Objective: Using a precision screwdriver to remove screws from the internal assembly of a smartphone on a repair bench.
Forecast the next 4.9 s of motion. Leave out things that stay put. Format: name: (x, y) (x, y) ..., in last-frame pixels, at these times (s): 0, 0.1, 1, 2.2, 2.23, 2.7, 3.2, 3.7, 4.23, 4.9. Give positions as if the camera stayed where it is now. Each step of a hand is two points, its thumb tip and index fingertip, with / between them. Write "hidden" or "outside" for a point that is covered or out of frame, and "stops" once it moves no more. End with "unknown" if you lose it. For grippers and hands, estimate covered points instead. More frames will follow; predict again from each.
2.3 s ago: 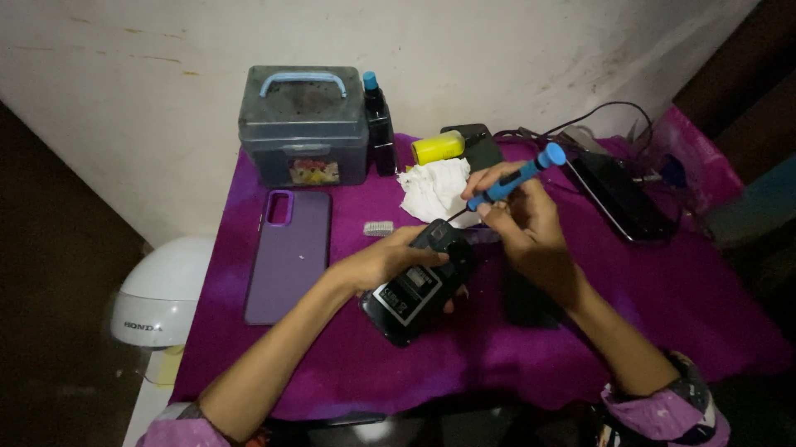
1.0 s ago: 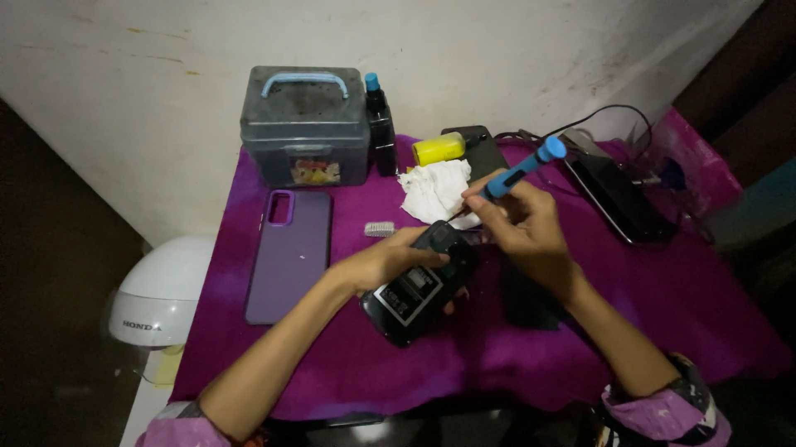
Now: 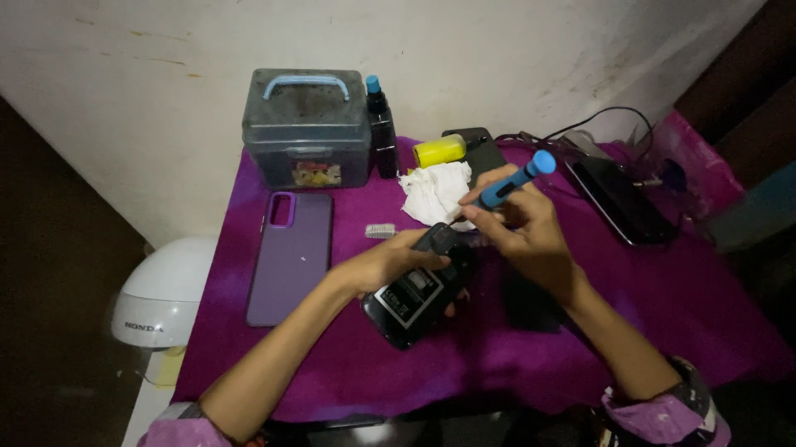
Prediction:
blue precision screwdriver: (504, 189) (502, 192) (502, 182) (510, 174) (511, 173) (543, 166) (582, 224) (577, 226) (569, 221) (571, 206)
left hand: (472, 282)/(481, 277) (471, 282)/(479, 275) (472, 280)/(479, 277) (469, 283)/(474, 280) (471, 283)/(476, 280) (465, 279)/(477, 272) (463, 295)/(472, 290) (468, 293)/(471, 292) stops
right hand: (468, 209)/(464, 200) (461, 214)/(462, 198) (473, 205)/(477, 155) (476, 195)/(478, 159) (476, 194)/(479, 160) (509, 188)/(506, 168) (537, 268)/(554, 225) (530, 284)/(554, 231) (525, 287)/(546, 227) (550, 203)/(541, 208)

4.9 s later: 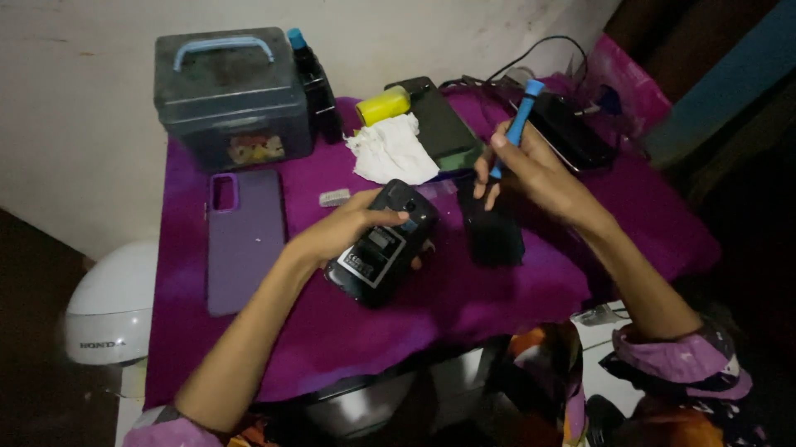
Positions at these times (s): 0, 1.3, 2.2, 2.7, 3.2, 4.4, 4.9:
blue precision screwdriver: (514, 134) (475, 147) (469, 153) (464, 160) (444, 153) (460, 133) (451, 148)
left hand: (429, 235)/(432, 229) (428, 228)/(435, 222) (427, 224)/(438, 213) (424, 226)/(438, 214) (405, 213)/(420, 206) (424, 228)/(430, 218) (425, 231)/(429, 221)
right hand: (493, 134)/(486, 141) (439, 167)/(445, 152) (434, 172)/(442, 157) (422, 180)/(428, 166) (432, 179)/(426, 180) (439, 165)/(436, 121) (437, 168)/(430, 137)

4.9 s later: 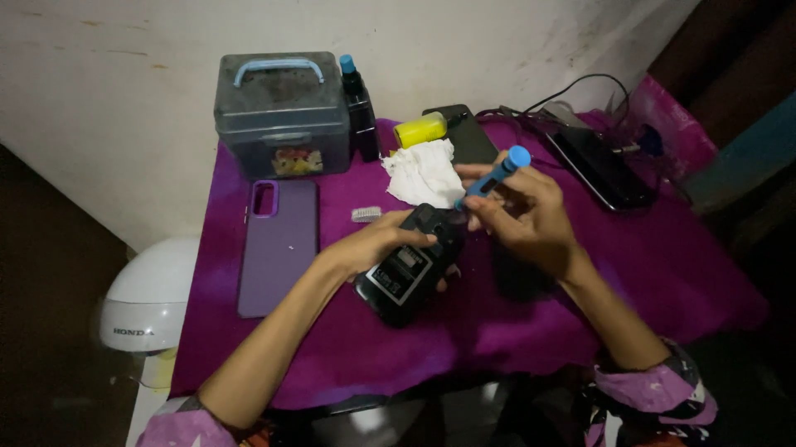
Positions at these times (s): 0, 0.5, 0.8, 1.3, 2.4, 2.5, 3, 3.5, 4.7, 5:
black smartphone with exposed battery: (412, 264) (412, 263) (410, 266) (413, 261) (410, 263) (412, 263) (404, 249) (400, 256) (406, 264) (413, 268)
blue precision screwdriver: (486, 184) (490, 191) (488, 183) (492, 191) (483, 180) (488, 186) (515, 188) (525, 219) (507, 232) (506, 231)
left hand: (454, 263)/(458, 254) (454, 259)/(460, 251) (445, 252)/(453, 244) (448, 256)/(458, 247) (458, 255)/(470, 231) (460, 256)/(471, 234) (435, 212)/(445, 229) (423, 263)/(440, 201) (408, 278)/(438, 213) (421, 288)/(447, 216)
right hand: (471, 202)/(466, 172) (468, 197)/(458, 186) (472, 198)/(470, 169) (463, 205)/(464, 160) (478, 194)/(471, 144) (478, 200)/(468, 163) (496, 204)/(513, 155) (519, 233)/(501, 215) (502, 252)/(522, 234) (488, 250)/(508, 198)

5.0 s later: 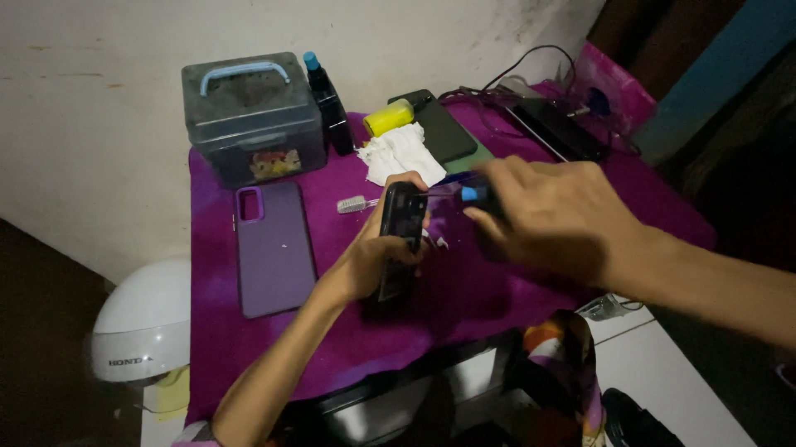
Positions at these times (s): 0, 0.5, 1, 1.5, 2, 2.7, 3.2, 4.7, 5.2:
blue precision screwdriver: (479, 195) (472, 181) (490, 180) (496, 172) (488, 159) (489, 172) (492, 175) (490, 182) (489, 175)
left hand: (411, 259)/(424, 190) (409, 254)/(418, 186) (405, 252)/(413, 184) (406, 248)/(414, 186) (400, 252)/(409, 182) (400, 248)/(407, 181) (399, 249)/(409, 181) stops
right hand: (466, 214)/(477, 165) (442, 211)/(452, 147) (479, 176)/(456, 170) (465, 187)/(459, 186) (466, 182)/(413, 136) (474, 177)/(455, 155) (460, 175)/(467, 187) (463, 191)/(474, 202) (463, 193)/(465, 192)

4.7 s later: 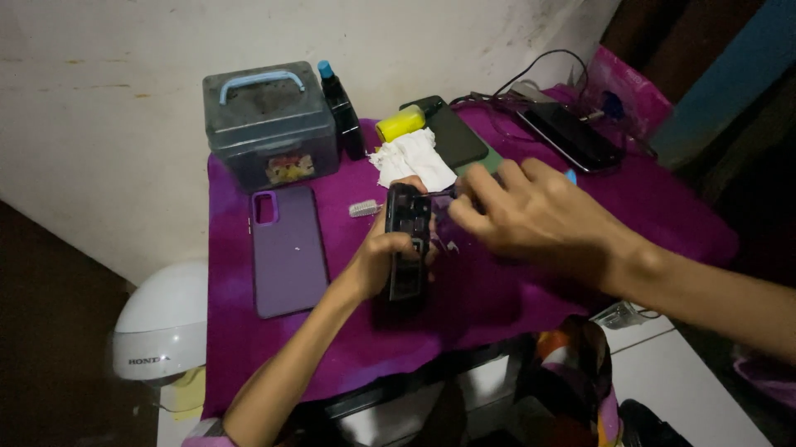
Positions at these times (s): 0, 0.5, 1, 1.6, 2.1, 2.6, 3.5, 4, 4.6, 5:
blue precision screwdriver: (501, 186) (500, 179) (506, 181) (560, 219) (572, 216) (576, 207) (572, 217) (577, 214) (551, 202) (530, 192)
left hand: (411, 251)/(424, 194) (410, 252)/(421, 191) (410, 249)/(416, 188) (415, 248)/(422, 181) (420, 249)/(428, 184) (426, 248)/(429, 185) (431, 238)/(427, 185) (431, 236)/(427, 191) (401, 249)/(430, 185) (407, 253)/(442, 193)
right hand: (474, 195)/(485, 206) (474, 197)/(476, 197) (491, 181)/(488, 188) (539, 221)/(537, 223) (540, 229)/(529, 214) (544, 216)/(520, 204) (521, 222)/(499, 212) (512, 228)/(502, 219) (588, 251)/(517, 180) (558, 178)/(534, 87)

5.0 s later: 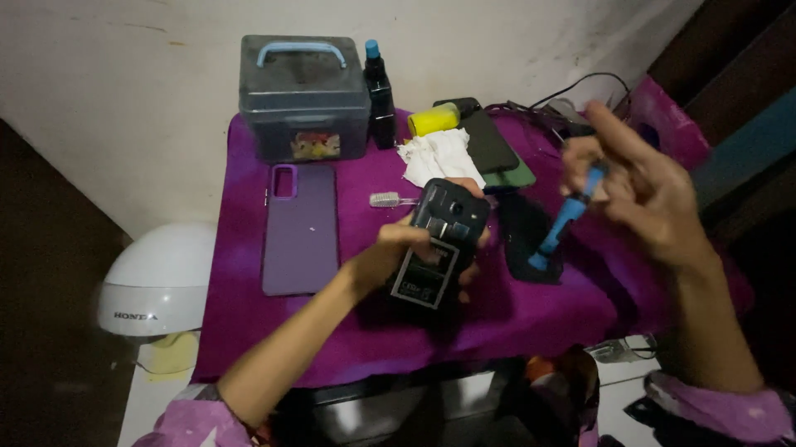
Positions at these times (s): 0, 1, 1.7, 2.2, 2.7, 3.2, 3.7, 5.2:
black smartphone with exposed battery: (438, 247) (426, 228) (427, 231) (430, 234) stops
blue precision screwdriver: (570, 214) (543, 133) (543, 154) (528, 181) (537, 179) (533, 185) (521, 191) (516, 204)
left hand: (434, 256)/(478, 199) (434, 224)/(443, 227) (425, 270)/(456, 217) (432, 257)/(465, 206) (430, 249)/(466, 201) (435, 255)/(471, 209) (428, 255)/(463, 216) (438, 246)/(462, 217)
right hand: (606, 204)/(594, 106) (499, 134)/(474, 142) (483, 175)/(492, 159) (470, 189)/(482, 185) (484, 187)/(492, 186) (476, 191)/(483, 190) (468, 198)/(479, 193) (463, 207)/(469, 160)

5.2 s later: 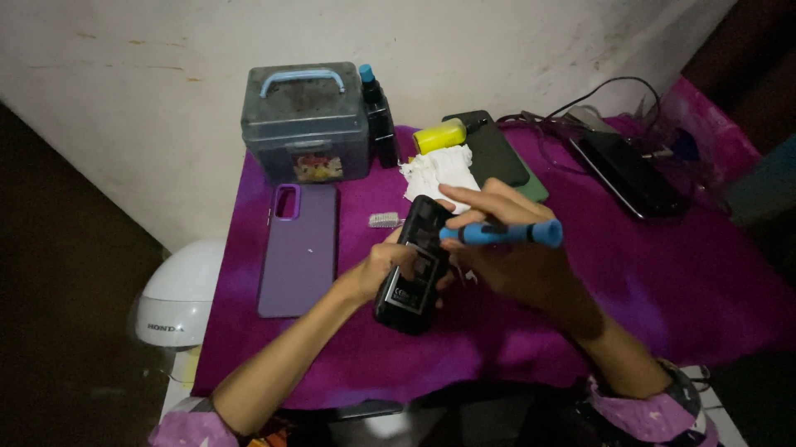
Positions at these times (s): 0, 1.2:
blue precision screwdriver: (495, 233) (499, 256)
left hand: (423, 272)/(450, 242) (422, 284)/(446, 212)
right hand: (441, 235)/(443, 188) (495, 264)/(497, 261)

